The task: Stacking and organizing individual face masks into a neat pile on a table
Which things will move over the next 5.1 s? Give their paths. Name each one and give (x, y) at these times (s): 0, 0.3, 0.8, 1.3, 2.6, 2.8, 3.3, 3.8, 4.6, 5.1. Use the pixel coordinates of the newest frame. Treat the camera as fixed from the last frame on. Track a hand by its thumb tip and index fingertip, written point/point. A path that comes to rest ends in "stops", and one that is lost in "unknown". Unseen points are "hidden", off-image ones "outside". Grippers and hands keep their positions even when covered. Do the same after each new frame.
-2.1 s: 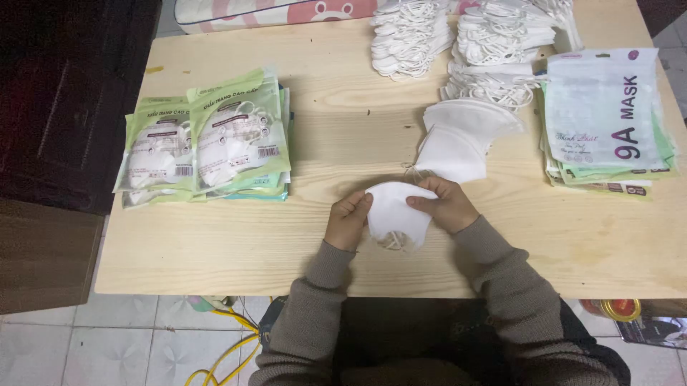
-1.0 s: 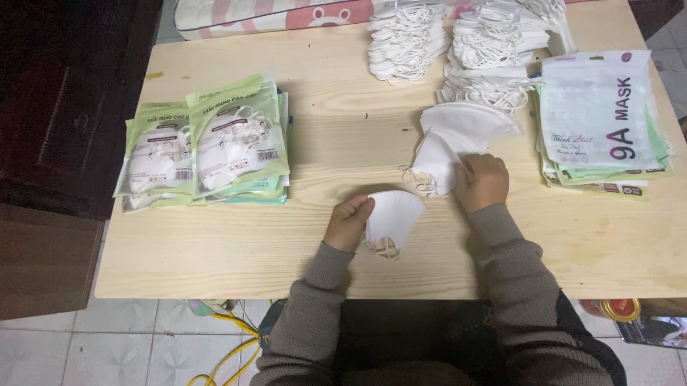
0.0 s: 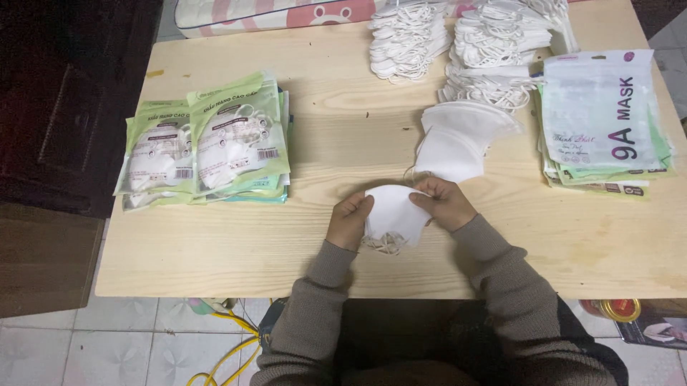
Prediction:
pile of folded white masks: (470, 121) (470, 121) (470, 121) (470, 121) (470, 121) (470, 121) (470, 121) (470, 121) (470, 121) (464, 140)
white face mask: (449, 157) (449, 157) (443, 159) (438, 162) (396, 210) (395, 207) (396, 207) hidden hidden hidden
white face mask: hidden hidden hidden hidden (442, 157) (442, 157) (436, 159) (404, 203) (400, 206) (397, 205)
right hand: (410, 197)/(412, 195) (453, 165)/(463, 150) (470, 167)/(476, 156) (464, 171)/(470, 158) (416, 194)/(414, 191) (447, 167)/(453, 161) (460, 161)/(465, 156) (428, 182)/(429, 178) (480, 128)/(513, 100) (481, 140)/(490, 135)

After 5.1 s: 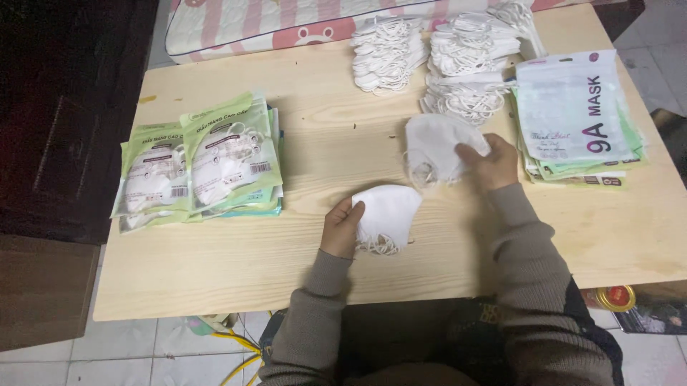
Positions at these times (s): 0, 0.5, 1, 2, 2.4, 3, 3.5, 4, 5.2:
pile of folded white masks: (442, 145) (441, 159) (455, 139) stops
white face mask: hidden hidden (445, 140) (411, 207) (392, 215) (390, 214) (389, 214) hidden hidden
white face mask: hidden hidden hidden (446, 149) (446, 149) (446, 149) (440, 158) (397, 212) (395, 215)
white face mask: hidden hidden hidden hidden hidden hidden hidden (450, 145) (438, 155)
right hand: (461, 144)/(469, 139) (456, 151)/(466, 141) (463, 140)/(468, 115) (438, 188)/(436, 184) (415, 197)/(417, 195) (457, 168)/(471, 145) (473, 156)/(474, 153) (419, 195)/(420, 194) (463, 155)/(468, 150)

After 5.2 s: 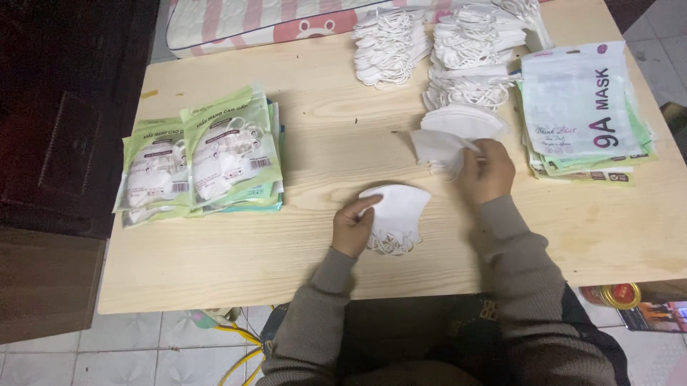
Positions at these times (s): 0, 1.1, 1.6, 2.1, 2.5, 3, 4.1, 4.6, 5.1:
white face mask: (440, 149) (397, 207) (402, 210) (395, 208) hidden hidden hidden hidden hidden
white face mask: hidden (456, 133) (452, 136) (446, 158) (401, 203) (396, 207) (394, 208) hidden hidden
white face mask: hidden hidden hidden hidden (457, 135) (457, 135) (439, 156) (398, 201) (392, 201)
left hand: (372, 209)/(380, 196) (364, 199)/(369, 197) (370, 200)/(374, 199) (366, 201)/(372, 201) (363, 198)/(372, 197) stops
right hand: (466, 149)/(471, 144) (448, 158)/(454, 149) (474, 149)/(481, 136) (489, 145)/(487, 145) (431, 181)/(432, 178) (421, 187)/(422, 186) (470, 147)/(474, 141) (419, 184)/(422, 181) (434, 164)/(436, 154)

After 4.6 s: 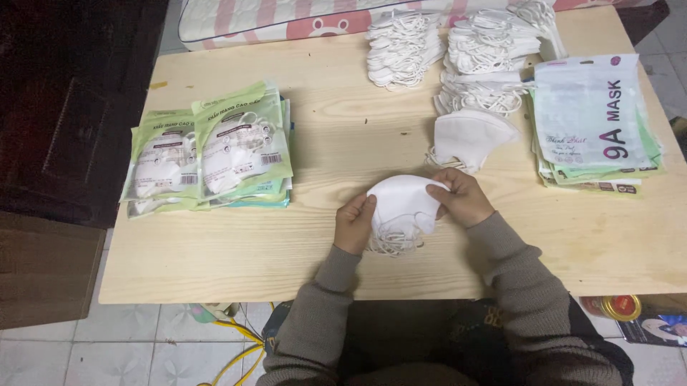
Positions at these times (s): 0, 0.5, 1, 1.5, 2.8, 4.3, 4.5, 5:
white face mask: (469, 138) (469, 138) (469, 138) (456, 148) (401, 207) hidden hidden hidden
white face mask: hidden hidden hidden hidden (466, 138) (402, 202) stops
right hand: (428, 187)/(430, 183) (443, 167)/(446, 158) (484, 155)/(498, 131) (481, 150)/(489, 145) (484, 148)/(501, 124) (421, 198)/(423, 192) (418, 200)/(422, 194) (433, 179)/(438, 174)

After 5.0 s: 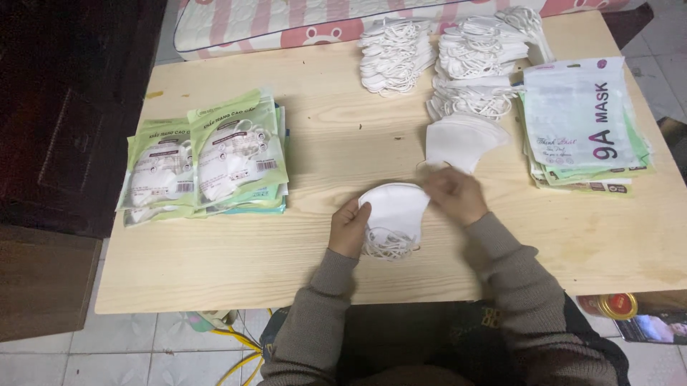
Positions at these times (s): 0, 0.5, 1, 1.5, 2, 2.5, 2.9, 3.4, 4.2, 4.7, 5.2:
white face mask: (459, 143) (454, 147) (432, 172) (395, 211) (395, 215) (395, 215) (393, 212) hidden hidden hidden hidden
white face mask: hidden hidden hidden (461, 142) (461, 142) (452, 148) (442, 162) (396, 208) (400, 213) (398, 215) hidden
white face mask: hidden hidden hidden hidden hidden hidden hidden (458, 143) (458, 143) (444, 155) (421, 185)
left hand: (367, 203)/(372, 196) (364, 209)/(361, 186) (369, 211)/(377, 199) (367, 203)/(375, 204) (366, 208)/(372, 208) (366, 209)/(371, 209) (367, 199)/(367, 193) (360, 197)/(373, 200) stops
right hand: (427, 182)/(431, 177) (473, 162)/(489, 142) (467, 165)/(463, 161) (420, 200)/(417, 198) (472, 162)/(485, 140) (474, 155)/(484, 152) (479, 150)/(481, 146) (422, 188)/(422, 187) (473, 158)/(483, 144) (471, 161)/(476, 157) (449, 172)/(446, 169)

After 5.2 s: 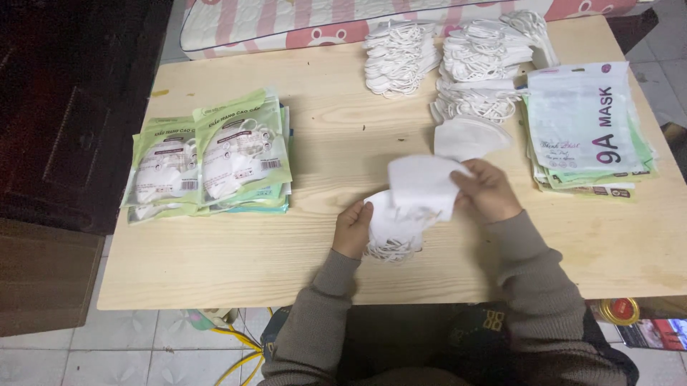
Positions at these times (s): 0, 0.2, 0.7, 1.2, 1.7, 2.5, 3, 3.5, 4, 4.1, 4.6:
white face mask: (425, 187) (402, 208) (396, 213) (399, 213) (399, 215) hidden hidden hidden hidden hidden hidden
white face mask: hidden (465, 143) (465, 143) (465, 143) (463, 149) (395, 212) (397, 212) (394, 211) hidden hidden hidden
white face mask: hidden hidden hidden hidden hidden (465, 143) (461, 144) (444, 160) (398, 212) stops
left hand: (368, 205)/(377, 205) (365, 201)/(376, 201) (369, 204)/(377, 200) (372, 204)/(379, 200) (372, 207)/(378, 203) (370, 203)/(378, 202) (371, 203)/(378, 199) (370, 202)/(377, 197) (371, 202)/(378, 198) (371, 203)/(378, 200) (375, 211)/(361, 182)
right hand: (453, 174)/(451, 171) (427, 194)/(426, 193) (419, 197)/(421, 193) (482, 160)/(490, 151) (495, 149)/(496, 147) (424, 188)/(421, 188) (480, 159)/(494, 146) (478, 154)/(478, 150) (419, 198)/(419, 196) (429, 180)/(430, 175) (479, 158)/(481, 142)

